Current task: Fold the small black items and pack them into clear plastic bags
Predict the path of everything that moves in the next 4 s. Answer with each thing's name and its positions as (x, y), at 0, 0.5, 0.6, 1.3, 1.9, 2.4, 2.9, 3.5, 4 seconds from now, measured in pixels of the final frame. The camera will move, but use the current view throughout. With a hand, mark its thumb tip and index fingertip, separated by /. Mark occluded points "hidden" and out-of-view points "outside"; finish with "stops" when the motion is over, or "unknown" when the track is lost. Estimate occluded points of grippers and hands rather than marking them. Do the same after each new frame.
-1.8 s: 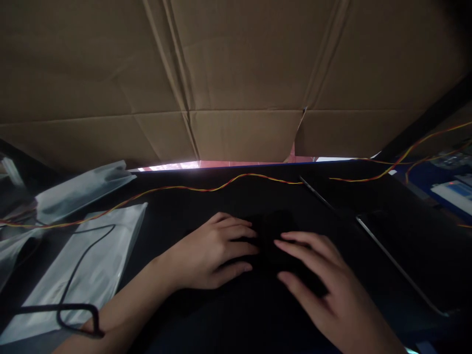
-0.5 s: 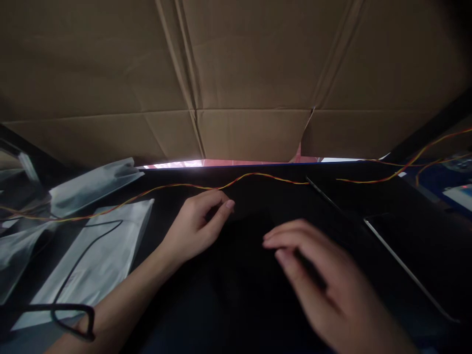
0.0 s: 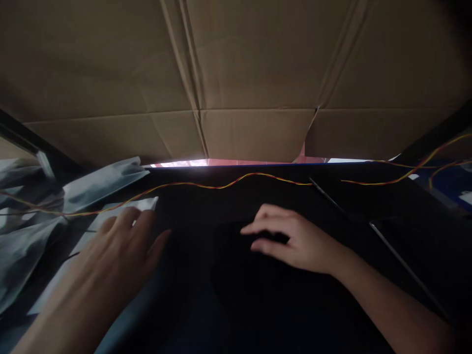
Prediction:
black fabric garment: (249, 261) (248, 252) (249, 253) (246, 258) (245, 265) (268, 203) (260, 264) (257, 248) (255, 257)
frosted zip bag with barcode label: (103, 251) (185, 246) (204, 242) (200, 235) (195, 233) (210, 246) (218, 245) (214, 242) (221, 244)
left hand: (173, 225)/(162, 227) (201, 229)/(208, 227) (219, 227)/(225, 233) unknown
right hand: (253, 244)/(241, 237) (260, 225)/(251, 217) (254, 238)/(243, 222) (255, 233)/(250, 239) (244, 291)/(225, 263) (278, 211)/(271, 193) (247, 288)/(239, 260) (253, 243)/(241, 224) (244, 248)/(233, 240)

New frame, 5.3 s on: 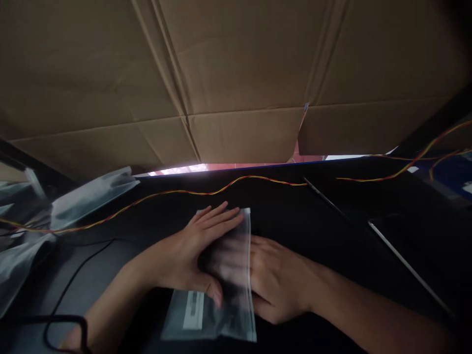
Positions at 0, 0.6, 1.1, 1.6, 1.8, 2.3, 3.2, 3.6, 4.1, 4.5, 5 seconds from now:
black fabric garment: (225, 280) (234, 295) (230, 296) (242, 266) (238, 279) (234, 270) (226, 272) (221, 275) (214, 281) (204, 305) (209, 299)
frosted zip bag with barcode label: (215, 277) (228, 288) (226, 292) (230, 277) (230, 284) (229, 278) (221, 278) (218, 280) (212, 286) (203, 305) (207, 299)
left hand: (225, 312)/(246, 218) (262, 324)/(266, 224) (246, 273)/(250, 226) (241, 267)/(238, 205) (245, 294)/(245, 211) (237, 235)/(237, 203) (237, 240)/(237, 209) (235, 235)/(237, 208) (229, 223)/(234, 214) (236, 234)/(234, 242) (228, 221)/(226, 230)
right hand: (229, 303)/(211, 275) (218, 302)/(217, 281) (221, 314)/(211, 295) (252, 263)/(246, 206) (240, 265)/(238, 207) (246, 236)/(244, 233) (255, 271)/(248, 272) (246, 261)/(237, 234) (250, 223)/(245, 225) (238, 237)/(240, 246) (240, 254)/(246, 259)

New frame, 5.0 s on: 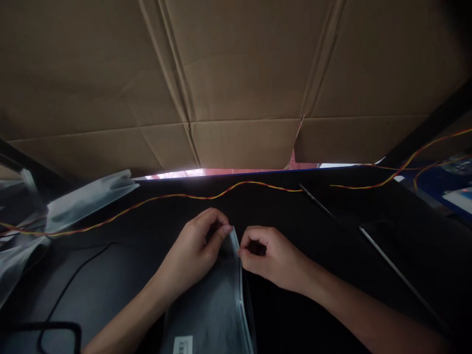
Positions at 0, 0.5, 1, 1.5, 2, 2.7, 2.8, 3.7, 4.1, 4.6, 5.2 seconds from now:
black fabric garment: (210, 300) (194, 280) (200, 279) (134, 271) (87, 266) (87, 266) (87, 266) (100, 278) (105, 284) (177, 285) (211, 256)
frosted zip bag with barcode label: (209, 300) (192, 282) (196, 278) (131, 271) (86, 266) (86, 266) (86, 266) (96, 278) (99, 283) (171, 284) (206, 254)
left hand: (229, 224)/(227, 233) (201, 201)/(200, 207) (217, 288)/(215, 242) unknown
right hand: (240, 256)/(246, 262) (231, 321)/(241, 318) (241, 240)/(258, 255) (244, 241)/(265, 256) (251, 231)/(264, 248) (245, 242)/(250, 207) (244, 242)/(249, 207) (246, 242)/(250, 208) (247, 242)/(251, 208) (247, 241)/(247, 210) (234, 287)/(238, 291)

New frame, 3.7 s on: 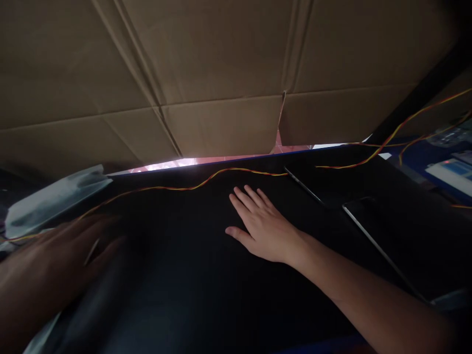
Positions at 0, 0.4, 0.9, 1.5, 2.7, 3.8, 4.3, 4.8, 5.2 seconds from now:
black fabric garment: (72, 281) (80, 286) (159, 279) (194, 247) (225, 241) (245, 222) (238, 232) (224, 230) (226, 219)
frosted zip bag with barcode label: (71, 281) (77, 285) (156, 278) (192, 245) (215, 269) (132, 289) (114, 283) (47, 257) (47, 257)
right hand: (224, 231)/(229, 196) (224, 231)/(230, 196) (224, 230)/(226, 198) (206, 278)/(211, 281) (247, 208)/(241, 204) (258, 210)/(253, 201) (216, 267)/(221, 232) (252, 217)/(246, 196) (233, 212)/(230, 191)

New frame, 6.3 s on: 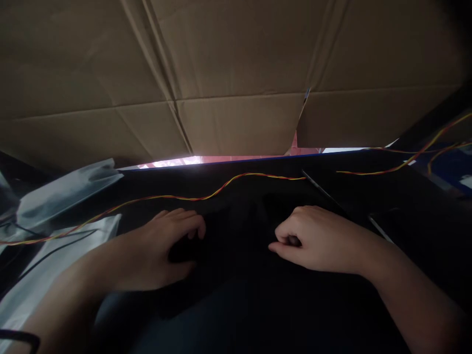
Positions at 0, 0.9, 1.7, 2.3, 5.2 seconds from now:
black fabric garment: (232, 241) (231, 261) (242, 272) (252, 277) (239, 287)
left hand: (184, 261)/(198, 246) (194, 220)/(208, 222) (226, 264)/(227, 232) outside/(252, 230) (179, 237)/(190, 234)
right hand: (276, 248)/(302, 260) (266, 211)/(261, 176) (267, 238)/(260, 228) (263, 232)/(257, 223) (297, 229)/(288, 238)

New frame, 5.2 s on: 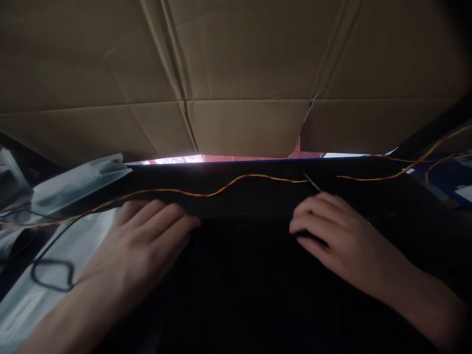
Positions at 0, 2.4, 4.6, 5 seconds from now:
black fabric garment: (243, 275) (252, 278) (247, 277) (244, 277)
right hand: (298, 226)/(289, 234) (309, 295)/(286, 277) (258, 220)/(246, 222) (253, 231)/(239, 228)

